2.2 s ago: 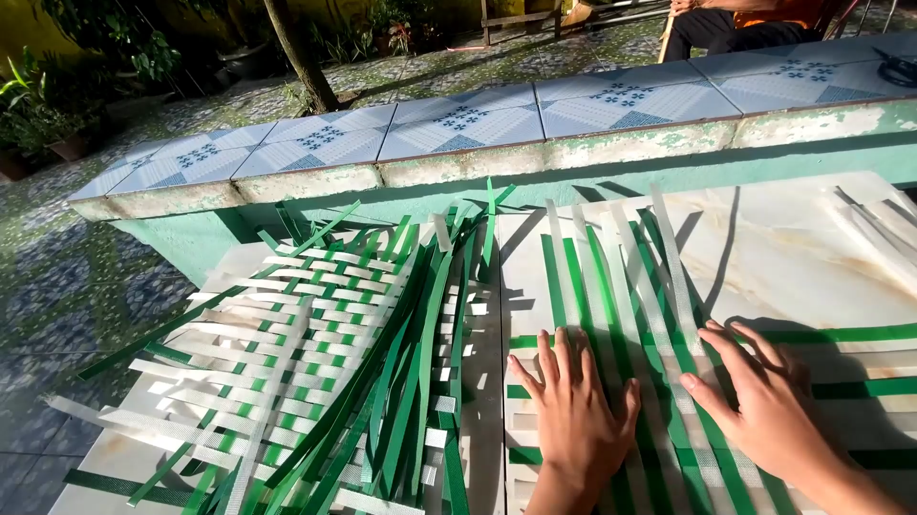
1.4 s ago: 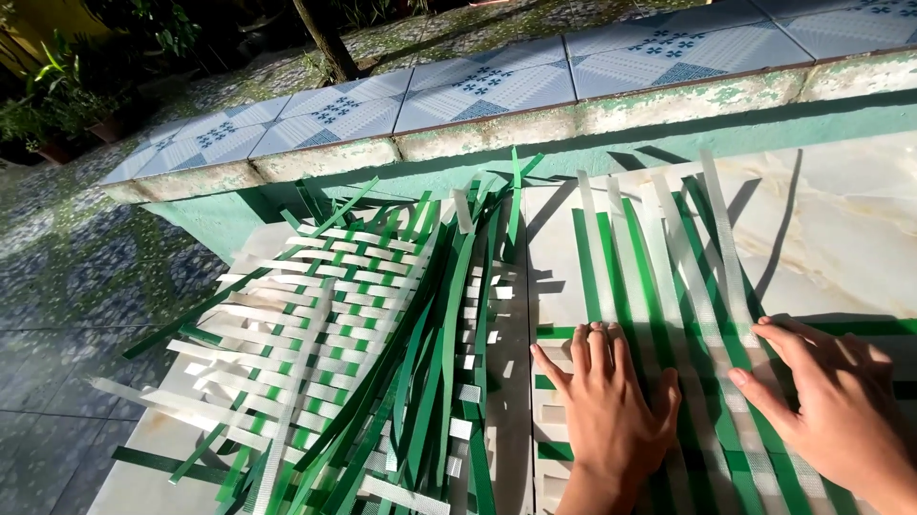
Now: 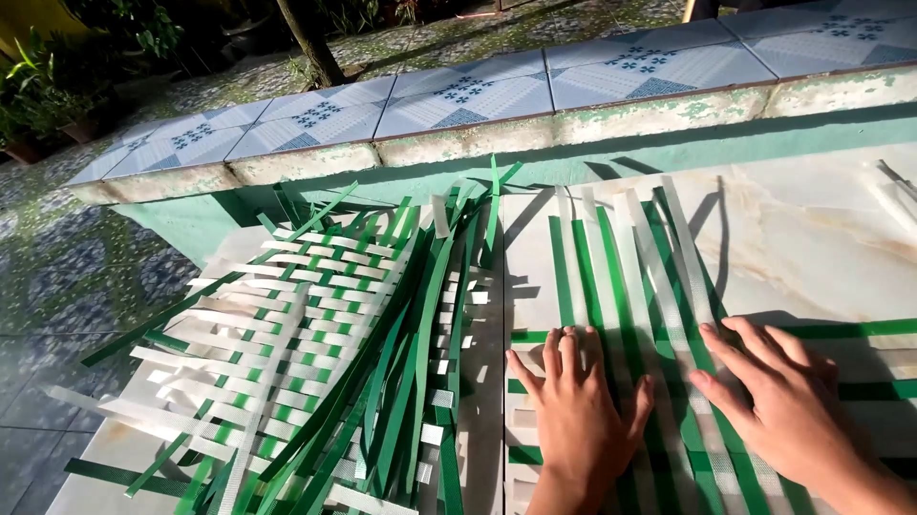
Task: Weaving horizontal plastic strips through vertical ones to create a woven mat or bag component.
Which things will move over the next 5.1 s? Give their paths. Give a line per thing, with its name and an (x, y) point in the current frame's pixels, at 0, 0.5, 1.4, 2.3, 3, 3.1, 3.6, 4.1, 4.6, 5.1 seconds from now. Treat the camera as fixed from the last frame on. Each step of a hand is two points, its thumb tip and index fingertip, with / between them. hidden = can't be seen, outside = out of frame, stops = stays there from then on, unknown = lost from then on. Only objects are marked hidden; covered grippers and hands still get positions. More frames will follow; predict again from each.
right hand: (698, 383)/(702, 337) (696, 379)/(704, 331) (694, 375)/(703, 329) (688, 377)/(702, 324) (756, 331)/(729, 291) (762, 331)/(721, 292) (742, 349)/(716, 310) (746, 349)/(719, 306) (740, 350)/(717, 307) (686, 337)/(691, 290)

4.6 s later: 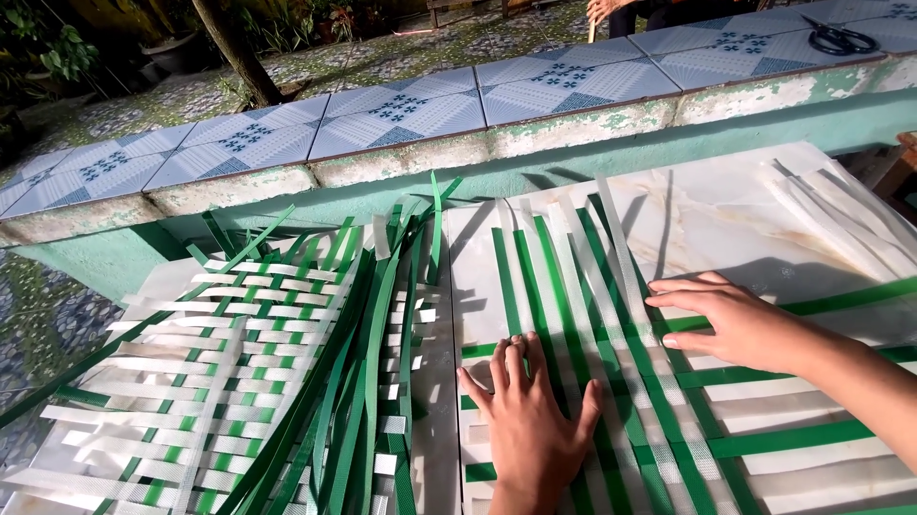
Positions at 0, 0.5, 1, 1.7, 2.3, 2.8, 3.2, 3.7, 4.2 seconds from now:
right hand: (669, 344)/(647, 305) (619, 337)/(622, 292) (619, 361)/(618, 282) (622, 366)/(618, 285) (615, 341)/(621, 296) (618, 341)/(616, 292) (628, 275)/(619, 286) (615, 258)/(597, 230) (619, 252)/(603, 224)

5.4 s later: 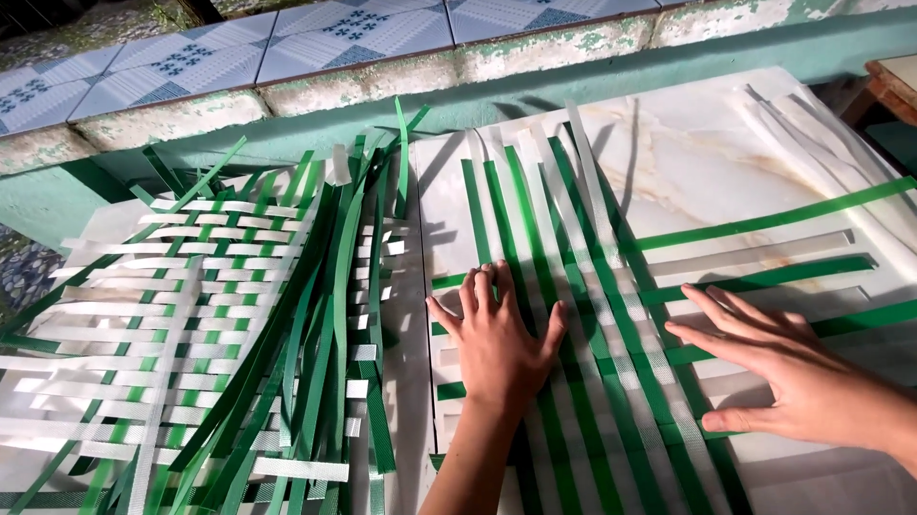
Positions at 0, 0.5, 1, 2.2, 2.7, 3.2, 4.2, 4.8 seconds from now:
left hand: (566, 304)/(502, 265) (566, 305)/(504, 266) (569, 307)/(506, 267) (569, 304)/(509, 269) (566, 300)/(503, 266) (565, 302)/(503, 267) (533, 283)/(501, 258) (484, 495)/(478, 420)
right hand: (701, 420)/(663, 326) (702, 428)/(660, 336) (696, 432)/(658, 334) (628, 303)/(645, 233) (617, 319)/(643, 245) (616, 318)/(645, 244) (761, 220)/(733, 209) (775, 457)/(736, 353)

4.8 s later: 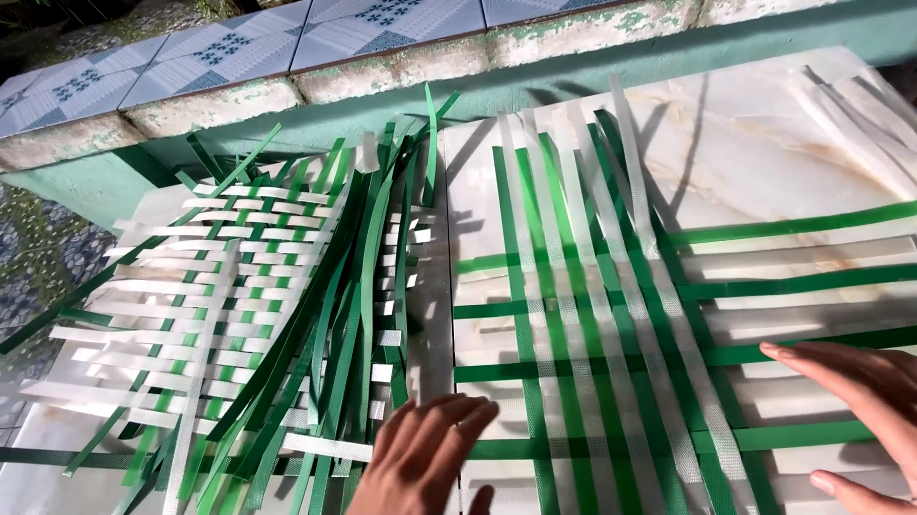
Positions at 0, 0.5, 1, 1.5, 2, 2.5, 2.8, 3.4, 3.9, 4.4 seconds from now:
left hand: (502, 477)/(498, 403) (524, 479)/(545, 365) outside/(540, 376) outside/(540, 366) (534, 511)/(539, 367) outside/(538, 368) stops
right hand: (816, 462)/(778, 350) (770, 454)/(731, 323) outside/(722, 344) (775, 501)/(725, 337) (761, 490)/(725, 333) outside/(684, 347) (732, 506)/(725, 331) (770, 496)/(759, 330) (761, 505)/(751, 341) (779, 493)/(750, 349)

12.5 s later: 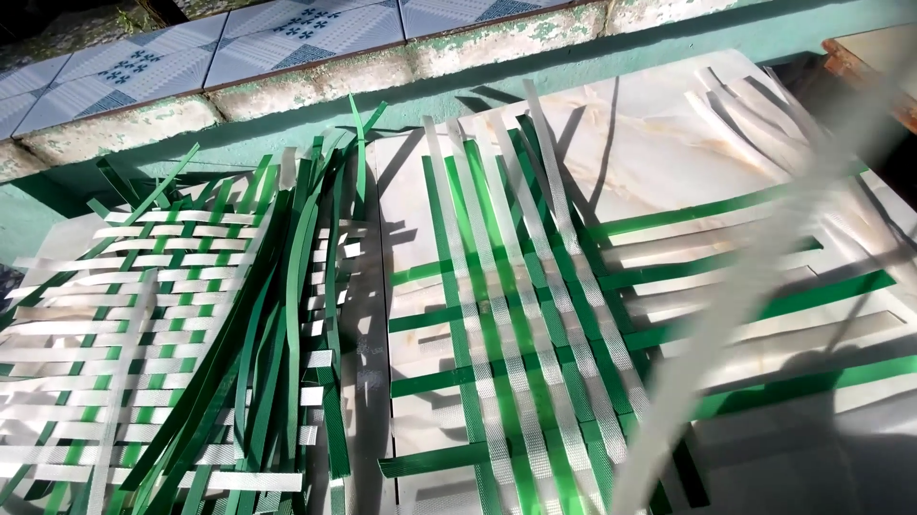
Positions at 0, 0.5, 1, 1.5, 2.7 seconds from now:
translucent white plastic strip: hidden hidden (794, 147) (673, 53) (598, 70)

